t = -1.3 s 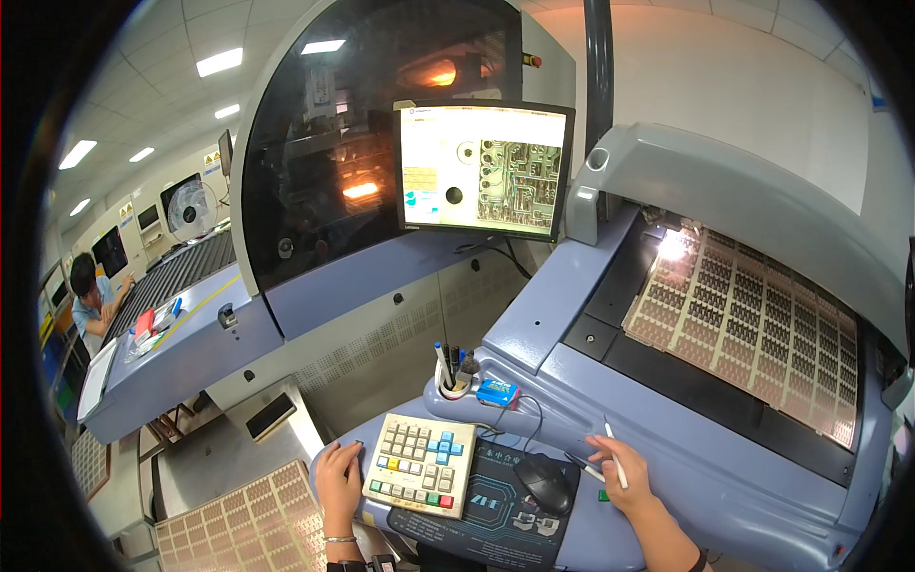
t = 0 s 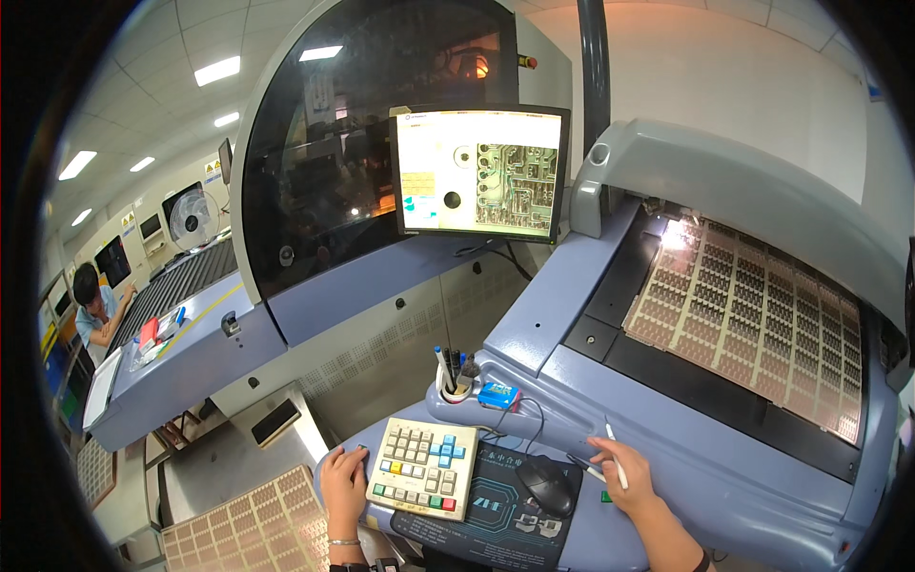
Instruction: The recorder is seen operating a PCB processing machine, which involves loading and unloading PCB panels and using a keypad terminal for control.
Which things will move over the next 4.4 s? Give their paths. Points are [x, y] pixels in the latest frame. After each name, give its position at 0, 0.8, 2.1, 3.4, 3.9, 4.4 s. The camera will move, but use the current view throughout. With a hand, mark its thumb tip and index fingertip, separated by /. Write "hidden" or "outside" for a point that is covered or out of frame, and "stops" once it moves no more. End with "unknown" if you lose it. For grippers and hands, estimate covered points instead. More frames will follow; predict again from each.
copper PCB panel: [746, 320] [746, 320] [776, 310] [778, 303] [762, 318] [753, 319]
white pen: [616, 455] [619, 454] [725, 332] hidden [833, 419] [807, 438]
left hand: [359, 465]/[363, 455] [355, 464]/[360, 455] [411, 432]/[436, 412] [713, 357]/[713, 331] [690, 368]/[696, 338] [534, 431]/[552, 405]
right hand: [599, 461]/[596, 444] [602, 456]/[593, 443] [722, 344]/[722, 328] [837, 383]/[825, 393] [831, 413]/[836, 403] [806, 425]/[812, 404]

